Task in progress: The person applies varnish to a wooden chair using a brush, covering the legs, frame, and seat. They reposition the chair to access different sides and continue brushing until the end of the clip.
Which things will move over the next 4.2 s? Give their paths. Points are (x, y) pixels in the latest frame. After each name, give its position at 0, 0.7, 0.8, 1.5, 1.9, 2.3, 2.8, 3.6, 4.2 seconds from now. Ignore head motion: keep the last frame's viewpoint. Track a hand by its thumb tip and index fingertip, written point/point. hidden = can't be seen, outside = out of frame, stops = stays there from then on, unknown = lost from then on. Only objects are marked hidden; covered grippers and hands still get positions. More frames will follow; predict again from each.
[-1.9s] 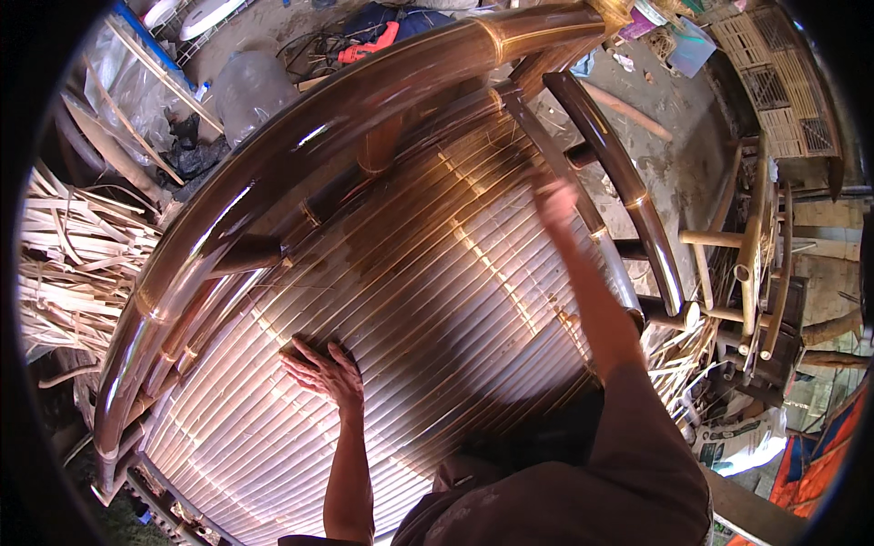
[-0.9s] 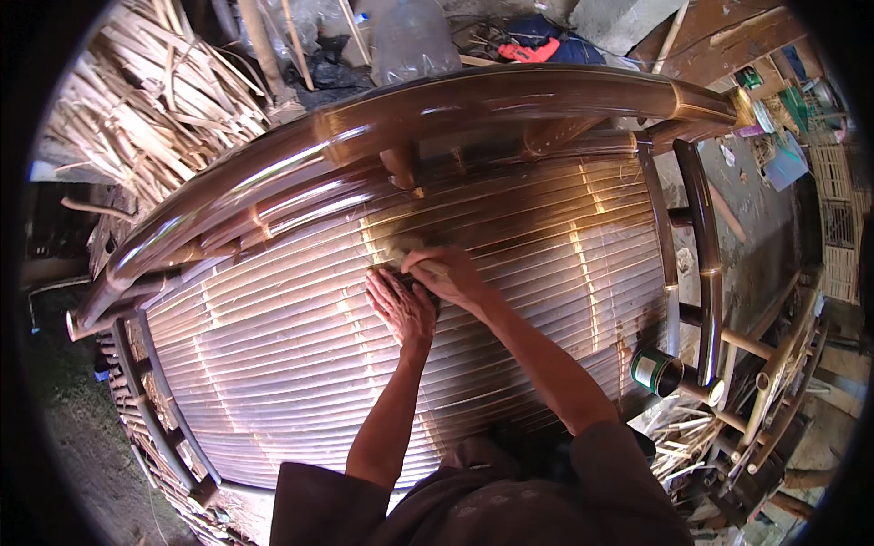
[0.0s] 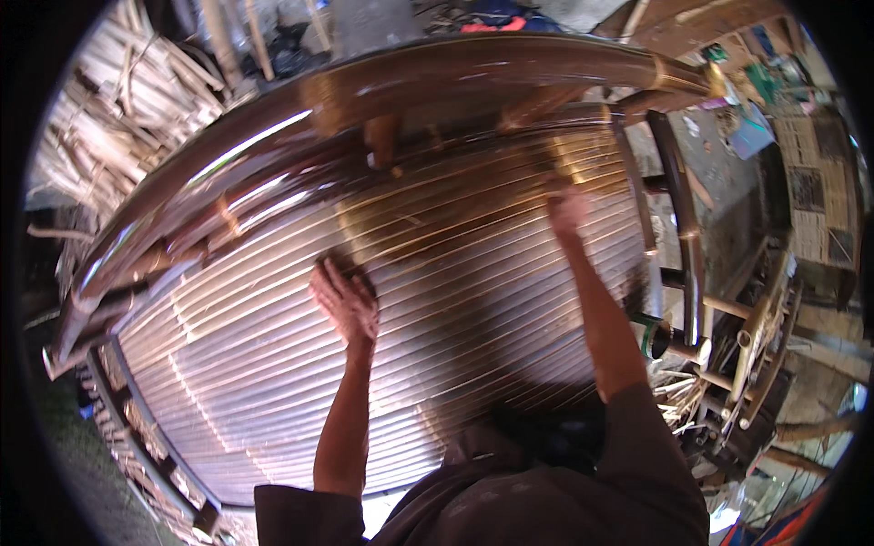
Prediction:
wooden-handled paintbrush: (559, 188) (540, 150) (574, 135) (598, 215) (579, 284) stops
right hand: (532, 189)/(527, 185) (550, 149)/(547, 147) (579, 141)/(576, 140) (590, 224)/(589, 217) (575, 295)/(563, 270) (597, 155)/(604, 153) (623, 136)/(624, 136) (594, 150)/(596, 148) (613, 146)/(616, 146)

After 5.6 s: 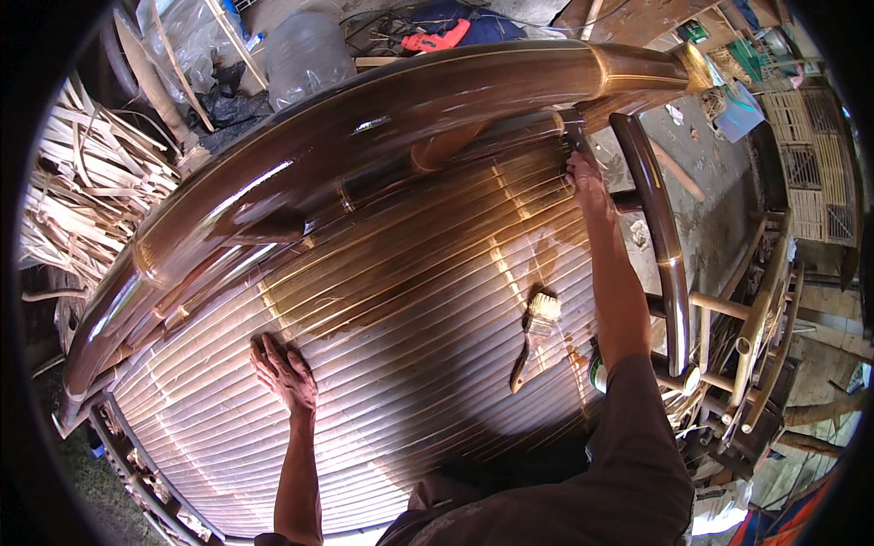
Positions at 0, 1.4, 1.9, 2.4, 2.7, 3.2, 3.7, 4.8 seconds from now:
wooden-handled paintbrush: (537, 329) (537, 329) (537, 329) (537, 329) (537, 329) (528, 320) (577, 342) (635, 364)
left hand: (289, 352)/(262, 335) (288, 352)/(261, 336) (295, 347)/(267, 332) (298, 344)/(268, 328) (297, 343)/(267, 327) (288, 340)/(259, 324) (282, 337)/(256, 320) (276, 327)/(252, 314)
right hand: (574, 146)/(569, 153) (556, 184)/(566, 181) (492, 133)/(488, 123) (340, 294)/(342, 288) (377, 370)/(380, 363) (525, 353)/(516, 340) (577, 352)/(587, 337) (629, 364)/(633, 358)

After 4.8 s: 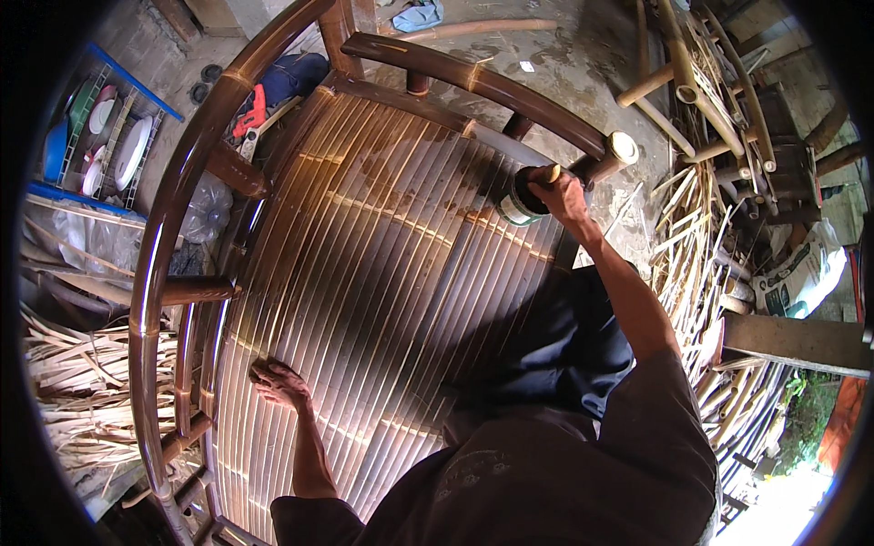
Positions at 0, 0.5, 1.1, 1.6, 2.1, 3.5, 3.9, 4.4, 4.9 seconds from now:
wooden-handled paintbrush: (542, 179) (570, 186) (334, 267) (305, 293) (378, 203) (375, 254) (326, 321) (285, 323) (299, 178)
left hand: (272, 364)/(252, 367) (286, 334)/(264, 336) (427, 317)/(408, 293) (431, 323)/(413, 298) (426, 322)/(407, 297) (289, 398)/(271, 408) (287, 401)/(268, 409) (289, 405)/(272, 413) (292, 410)/(273, 415)
right hand: (535, 184)/(537, 177) (583, 185)/(581, 176) (334, 265)/(330, 253) (310, 301)/(293, 282) (397, 205)/(396, 193) (382, 251)/(377, 251) (333, 303)/(323, 295) (283, 315)/(284, 313) (301, 176)/(302, 165)

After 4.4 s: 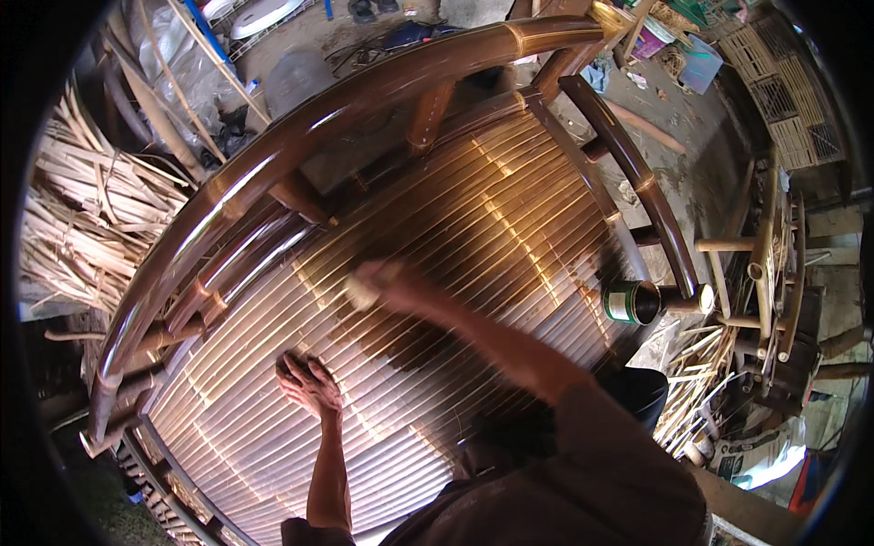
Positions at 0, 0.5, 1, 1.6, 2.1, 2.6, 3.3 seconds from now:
wooden-handled paintbrush: (374, 284) (464, 158) (362, 255) (480, 286) (527, 296) (604, 251) (483, 349)
right hand: (374, 274)/(371, 271) (470, 158)/(471, 148) (357, 248)/(360, 247) (483, 283)/(471, 274) (546, 281)/(532, 266) (593, 247)/(596, 243) (484, 347)/(482, 331)

